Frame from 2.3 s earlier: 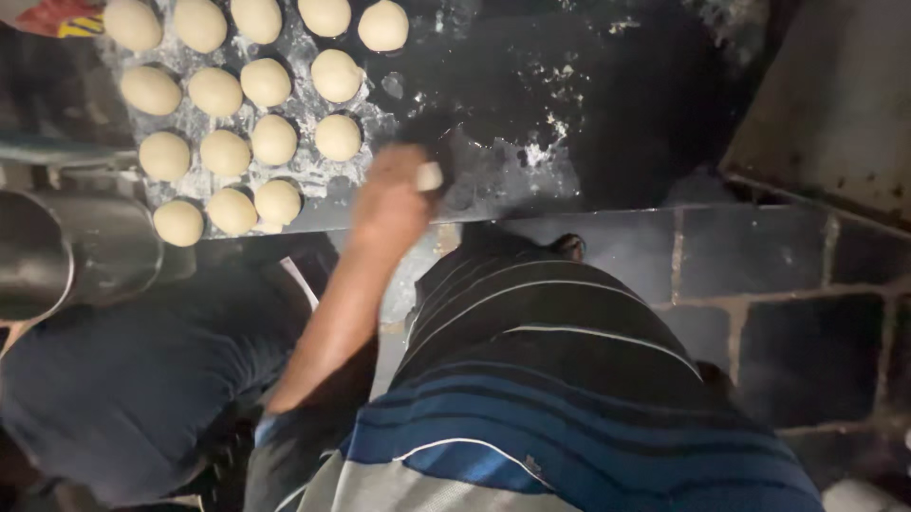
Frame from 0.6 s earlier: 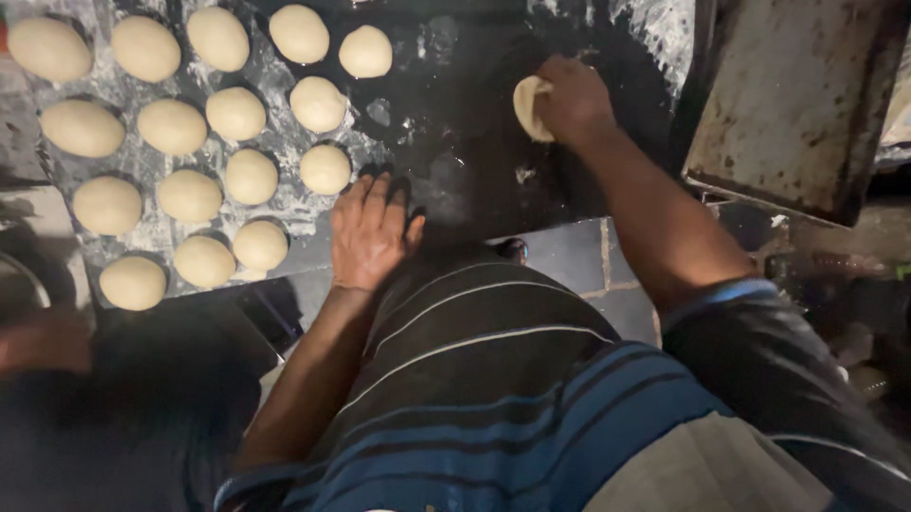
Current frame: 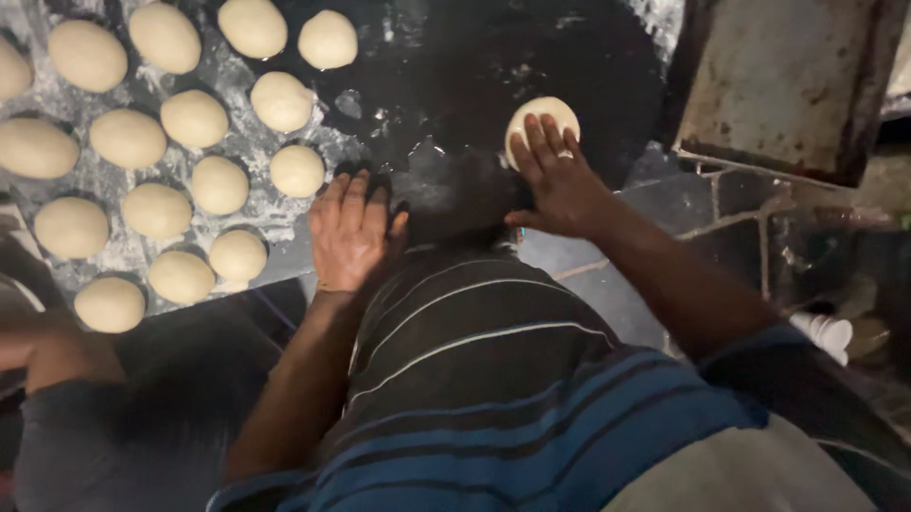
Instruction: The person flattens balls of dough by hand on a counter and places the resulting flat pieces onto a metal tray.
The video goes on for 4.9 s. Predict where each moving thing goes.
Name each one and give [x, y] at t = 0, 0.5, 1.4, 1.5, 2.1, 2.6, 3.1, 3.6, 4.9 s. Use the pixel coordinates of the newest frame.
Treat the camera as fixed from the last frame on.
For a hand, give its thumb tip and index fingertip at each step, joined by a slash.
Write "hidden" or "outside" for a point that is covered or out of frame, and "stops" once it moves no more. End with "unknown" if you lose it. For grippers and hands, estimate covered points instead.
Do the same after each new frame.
dough piece: [542, 132] [537, 140] [530, 159] [532, 151] [533, 158] [525, 167] [534, 153] [524, 156] [528, 163]
left hand: [401, 215]/[382, 190] [403, 214]/[384, 188] [408, 216]/[392, 188] [408, 215]/[393, 187] [407, 221]/[391, 192] [409, 224]/[393, 195] [453, 246]/[449, 197] [489, 224]/[513, 147] [475, 253]/[504, 166]
right hand: [512, 219]/[519, 139] [562, 146]/[554, 136] [505, 74]/[537, 19] [500, 72]/[528, 22] [480, 165]/[504, 107] [499, 139]/[529, 82] [454, 178]/[482, 106] [504, 167]/[527, 101] [490, 262]/[515, 194]

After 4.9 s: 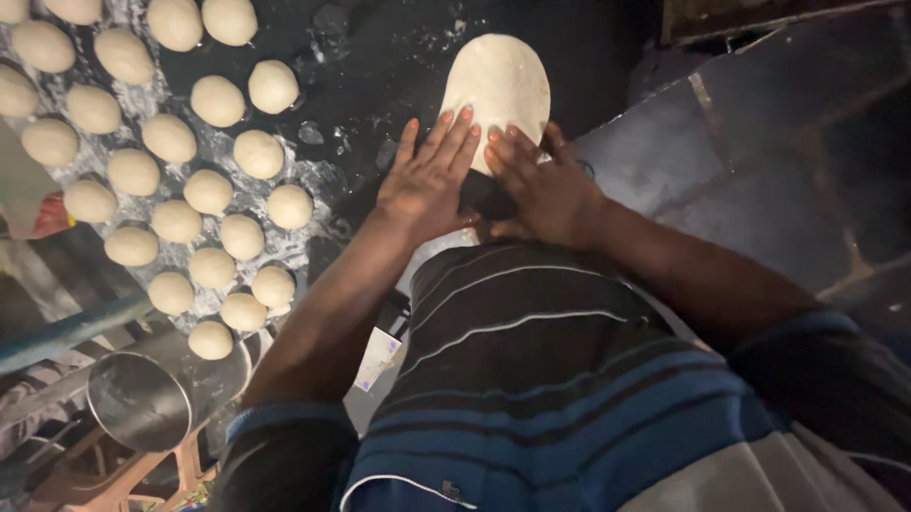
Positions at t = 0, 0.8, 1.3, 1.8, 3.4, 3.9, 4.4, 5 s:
dough piece: [497, 104] [490, 74] [481, 77] [473, 90] outside hidden hidden hidden
dough piece: hidden hidden outside outside outside outside [471, 96] [450, 70]
left hand: [478, 223]/[470, 123] [451, 71]/[450, 58] [488, 125]/[469, 58] [453, 72]/[445, 57] outside outside [437, 196]/[399, 159] [432, 213]/[411, 191]
right hand: [495, 226]/[496, 145] [536, 79]/[534, 68] [493, 127]/[498, 74] [499, 83]/[507, 65] unknown

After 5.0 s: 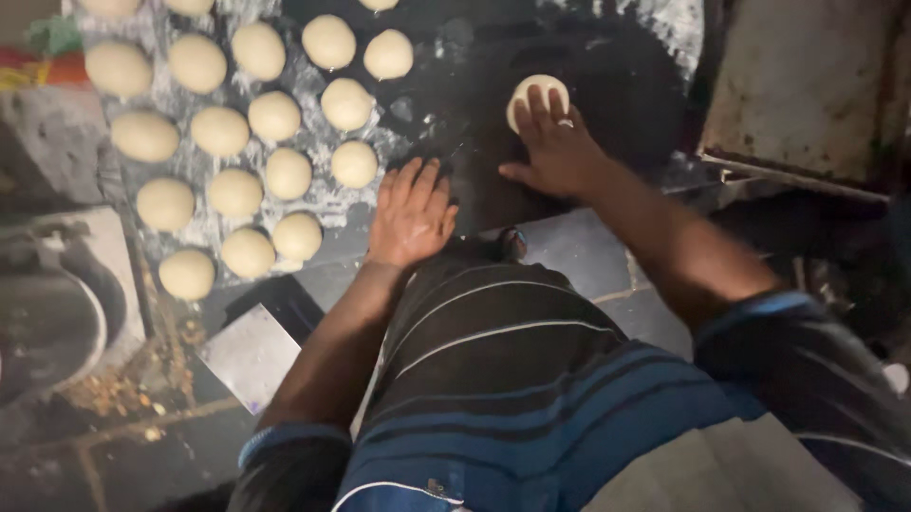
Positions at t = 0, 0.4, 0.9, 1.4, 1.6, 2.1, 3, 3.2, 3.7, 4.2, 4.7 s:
dough piece: [538, 105] [572, 139] [581, 152] [567, 155] [585, 159] [569, 167] [571, 155] [563, 152] [547, 162] [534, 172] [545, 164]
left hand: [453, 213]/[445, 184] [462, 214]/[456, 188] [469, 213]/[459, 189] [468, 215]/[461, 187] [469, 217]/[458, 197] [466, 218]/[456, 196] [466, 218]/[459, 188] [468, 221]/[461, 192] [531, 228]/[550, 189] [546, 215]/[540, 207] [564, 203]/[570, 141]
right hand: [512, 167]/[522, 106] [586, 152]/[582, 149] [569, 168]/[576, 125] [554, 76]/[577, 49] [524, 103]/[553, 47] [560, 132]/[595, 86] [535, 176]/[552, 120] [557, 157]/[574, 101] [562, 259]/[572, 185] [582, 227]/[584, 209] [556, 215]/[583, 154]

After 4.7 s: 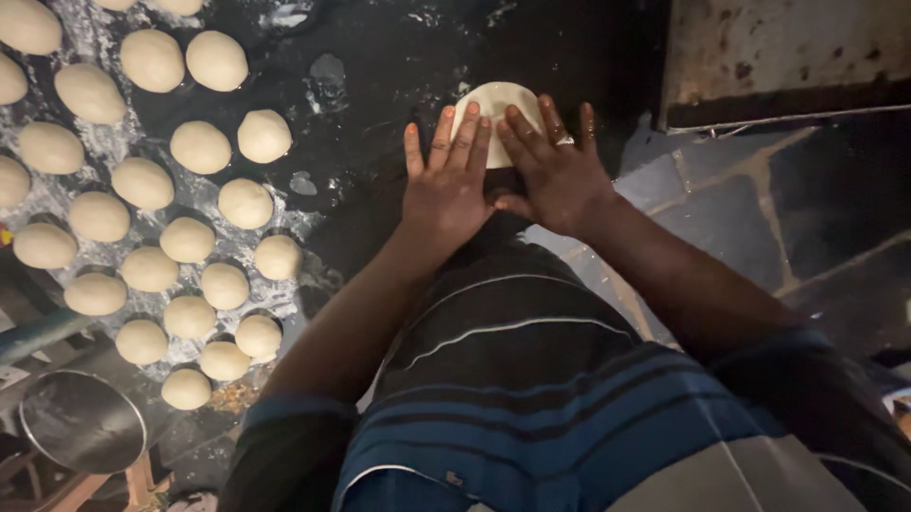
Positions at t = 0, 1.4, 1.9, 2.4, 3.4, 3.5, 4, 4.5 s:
dough piece: [498, 124] outside outside stops
dough piece: [263, 137] [263, 137] [325, 59] [481, 14] [484, 88] [478, 89] [462, 63] [458, 99]
left hand: [504, 189]/[483, 123] outside outside [494, 34]/outside [340, 228]/[301, 208] [338, 229]/[300, 209] [348, 223]/[315, 199] [357, 215]/[327, 193]
right hand: [501, 204]/[509, 125] outside unknown

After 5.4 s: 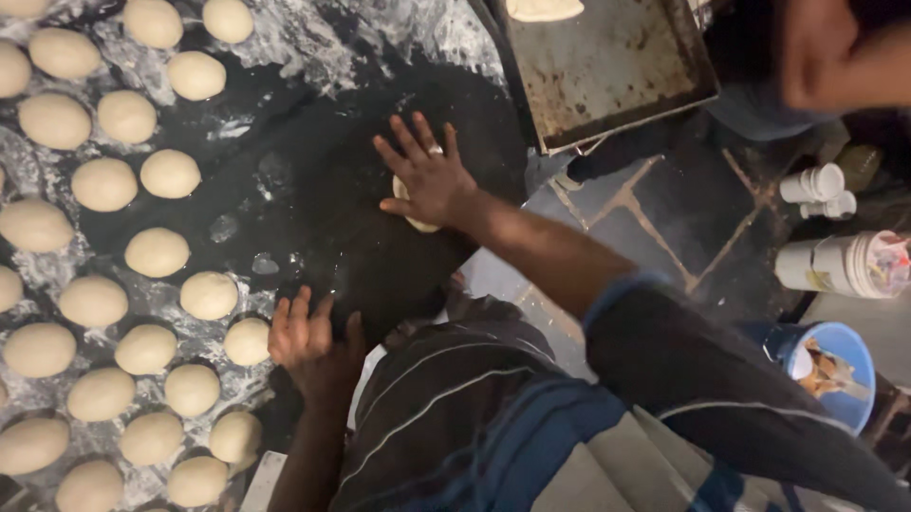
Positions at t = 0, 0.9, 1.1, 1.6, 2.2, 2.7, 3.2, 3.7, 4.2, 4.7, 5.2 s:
dough piece: [420, 199] [430, 196] [433, 188] [430, 178] [438, 168] [435, 185] [446, 185] [448, 167] [432, 174] [424, 179] [441, 172]
left hand: [357, 318]/[330, 302] [363, 316]/[336, 299] [363, 312]/[338, 298] [362, 311]/[338, 298] [366, 310]/[347, 296] [394, 285]/[386, 254] [419, 240]/[424, 222] [423, 166]/[420, 149] [441, 217]/[422, 161] [393, 167]/[390, 158] [410, 150]/[397, 113]
right hand: [386, 205]/[384, 143] [406, 207]/[411, 146] [397, 194]/[404, 130] [385, 230]/[389, 163] [397, 202]/[406, 135] [407, 288]/[404, 214] [463, 279]/[452, 239] [486, 181]/[484, 174] [453, 219]/[453, 172] [454, 181]/[458, 166] [497, 168]/[501, 150]

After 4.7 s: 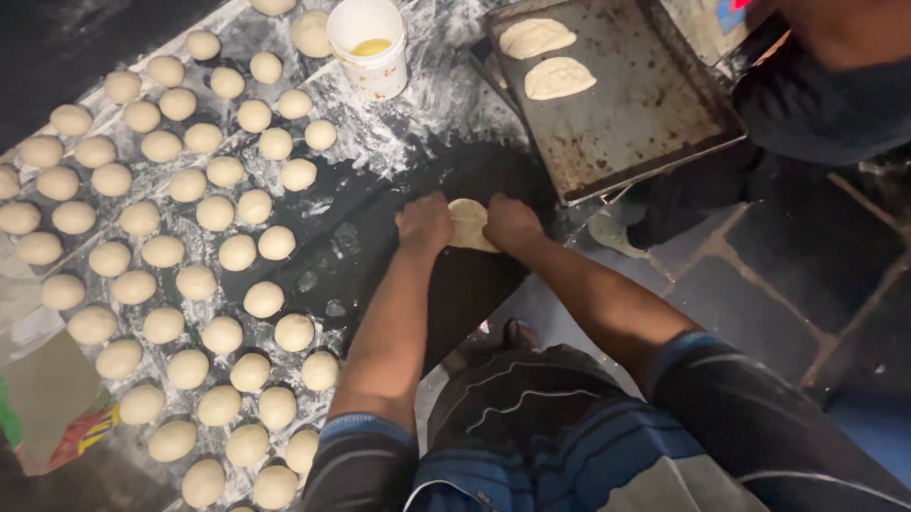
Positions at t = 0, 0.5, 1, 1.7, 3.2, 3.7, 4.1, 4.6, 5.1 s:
dough piece: [471, 225] [504, 199] outside [436, 80] [436, 80] [436, 80] [436, 80] [436, 80] hidden
dough piece: [276, 243] [276, 243] [276, 243] [276, 243] [343, 251] [353, 240] [395, 251] [417, 237] [417, 262]
left hand: [440, 213]/[439, 206] [444, 198]/[435, 170] [606, 36]/[599, 10] [348, 166]/[330, 168] [300, 365]/[275, 352] [304, 355]/[281, 343] [313, 348]/[293, 335] [322, 344]/[301, 332] [322, 343]/[302, 330]
right hand: [494, 226]/[499, 213] [522, 214]/[526, 198] [672, 30]/[682, 8] [789, 199]/[792, 197] [352, 233]/[345, 221] [367, 230]/[357, 218] [415, 288]/[405, 250] [416, 226]/[413, 205] [425, 306]/[405, 252]

